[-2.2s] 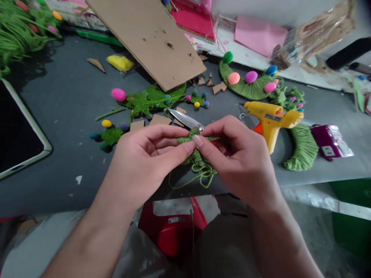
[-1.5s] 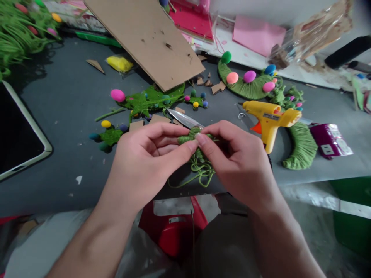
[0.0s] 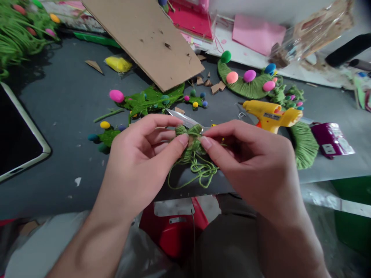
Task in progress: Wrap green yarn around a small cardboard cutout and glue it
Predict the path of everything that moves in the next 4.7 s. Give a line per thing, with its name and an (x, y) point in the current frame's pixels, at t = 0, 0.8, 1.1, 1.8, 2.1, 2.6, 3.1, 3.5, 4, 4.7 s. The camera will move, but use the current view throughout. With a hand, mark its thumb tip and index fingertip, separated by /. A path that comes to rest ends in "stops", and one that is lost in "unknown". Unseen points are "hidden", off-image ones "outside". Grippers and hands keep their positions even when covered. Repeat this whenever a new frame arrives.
left hand: (189, 134)/(188, 125) (194, 142)/(189, 132) (197, 140)/(194, 125) (190, 134)/(188, 123) (194, 142)/(188, 131) (197, 146)/(193, 137) (193, 142)/(186, 131) (195, 142)/(191, 127) (197, 148)/(194, 129) (193, 141)/(183, 129)
right hand: (207, 141)/(205, 141) (203, 135)/(207, 138) (202, 136)/(205, 135) (200, 136)/(201, 137) (199, 140)/(201, 140) (204, 143)/(201, 128) (205, 143)/(205, 142) (205, 139)/(208, 133) (203, 144)/(202, 140) (212, 141)/(209, 134)

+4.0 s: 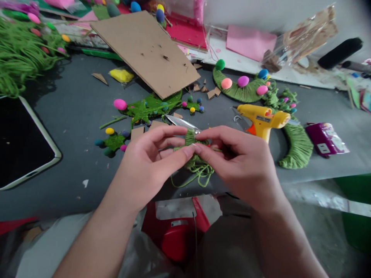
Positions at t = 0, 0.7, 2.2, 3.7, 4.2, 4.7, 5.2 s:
small cardboard star wrapped in green yarn: (191, 141) (190, 137) (187, 137) (188, 138) (190, 138) (190, 139) (185, 135)
left hand: (193, 150)/(190, 133) (189, 144)/(181, 133) (188, 143)/(181, 127) (191, 148)/(183, 127) (193, 149)/(185, 128) (194, 149)/(187, 128) (186, 142)/(180, 126)
right hand: (198, 146)/(198, 143) (207, 144)/(204, 137) (200, 146)/(196, 149) (202, 143)/(196, 146) (203, 145)/(194, 147) (206, 145)/(194, 149) (217, 147)/(213, 145)

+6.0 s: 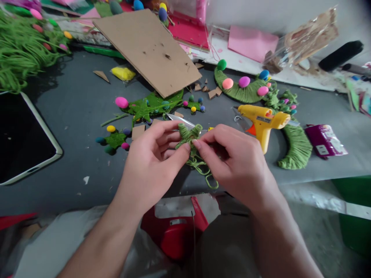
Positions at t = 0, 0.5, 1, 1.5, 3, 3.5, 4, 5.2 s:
small cardboard star wrapped in green yarn: (189, 137) (190, 137) (188, 137) (186, 136) (187, 135) (176, 128) (183, 132) (189, 137)
left hand: (193, 145)/(187, 126) (194, 146)/(189, 127) (193, 145)/(188, 128) (190, 143)/(184, 127) (190, 143)/(183, 124) (178, 136)/(169, 119) (185, 139)/(177, 122) (193, 146)/(187, 127)
right hand: (199, 144)/(202, 151) (201, 144)/(202, 149) (205, 146)/(200, 148) (211, 144)/(208, 144) (211, 154)/(208, 139) (217, 145)/(216, 133) (211, 142)/(211, 145) (201, 135)/(210, 153)

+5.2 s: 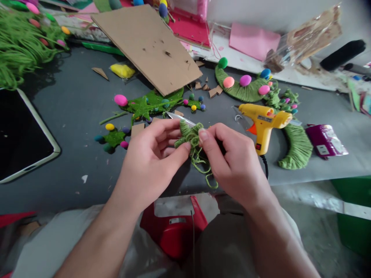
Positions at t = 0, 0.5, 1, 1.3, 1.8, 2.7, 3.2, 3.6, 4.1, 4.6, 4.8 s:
left hand: (194, 145)/(187, 126) (197, 146)/(189, 127) (193, 146)/(189, 127) (194, 147)/(188, 126) (194, 146)/(189, 126) (188, 139)/(184, 122) (190, 142)/(186, 125) (196, 145)/(188, 126) (192, 144)/(186, 125) stops
right hand: (202, 134)/(210, 152) (197, 135)/(208, 153) (201, 150)/(190, 141) (203, 145)/(190, 147) (202, 143)/(196, 146) (207, 144)/(204, 150) (197, 138)/(199, 146) (195, 136)/(200, 149) (193, 143)/(194, 144) (202, 143)/(195, 147) (201, 141)/(198, 146)

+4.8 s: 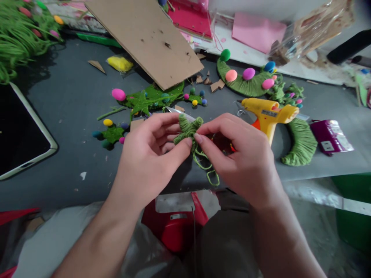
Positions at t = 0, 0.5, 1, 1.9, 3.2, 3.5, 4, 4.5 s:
small cardboard star wrapped in green yarn: (188, 130) (186, 131) (165, 120) (152, 123) (157, 103) (181, 114) (185, 118) (166, 101)
scissors with red and yellow handles: (191, 118) (200, 124) (207, 128) (220, 144) (217, 114) (211, 110) stops
left hand: (193, 139)/(186, 119) (190, 139)/(185, 119) (163, 133)/(164, 110) (146, 131)/(153, 115) (159, 121)/(150, 89) (176, 127)/(177, 105) (180, 131)/(179, 110) (168, 118)/(159, 92)
right hand: (203, 137)/(199, 141) (201, 140)/(196, 142) (226, 149)/(224, 137) (237, 162)/(242, 151) (227, 131)/(230, 122) (196, 142)/(195, 130) (195, 140)/(192, 139) (187, 140)/(191, 126)

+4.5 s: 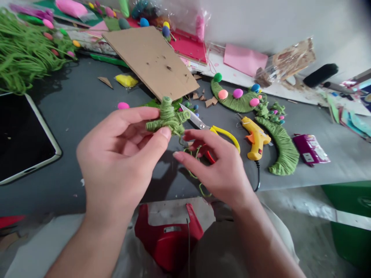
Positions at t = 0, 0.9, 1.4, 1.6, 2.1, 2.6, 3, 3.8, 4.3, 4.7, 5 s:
small cardboard star wrapped in green yarn: (168, 118) (188, 130) (189, 132) (188, 133) (190, 139) (191, 143) (193, 144) (198, 142) (186, 138) (178, 135) (177, 134)
yellow hot glue gun: (256, 137) (256, 137) (256, 137) (256, 137) (256, 137) (256, 137) (256, 137) (258, 130) (267, 131) (246, 155) (233, 161)
left hand: (169, 131)/(163, 112) (185, 140)/(185, 124) (191, 142)/(183, 124) (190, 143)/(182, 124) (193, 145)/(187, 131) (196, 151)/(192, 137) (192, 150)/(184, 137) (198, 144)/(190, 131) (189, 141)/(183, 129) (181, 136)/(174, 126) (182, 138)/(174, 125)
right hand: (184, 150)/(187, 138) (193, 140)/(201, 147) (195, 140)/(199, 143) (196, 141)/(200, 138) (201, 143)/(197, 137) (203, 144)/(197, 138) (229, 134)/(225, 137) (259, 143)/(258, 147) (249, 156)/(246, 140) (225, 166)/(222, 163) (216, 173)/(211, 169)

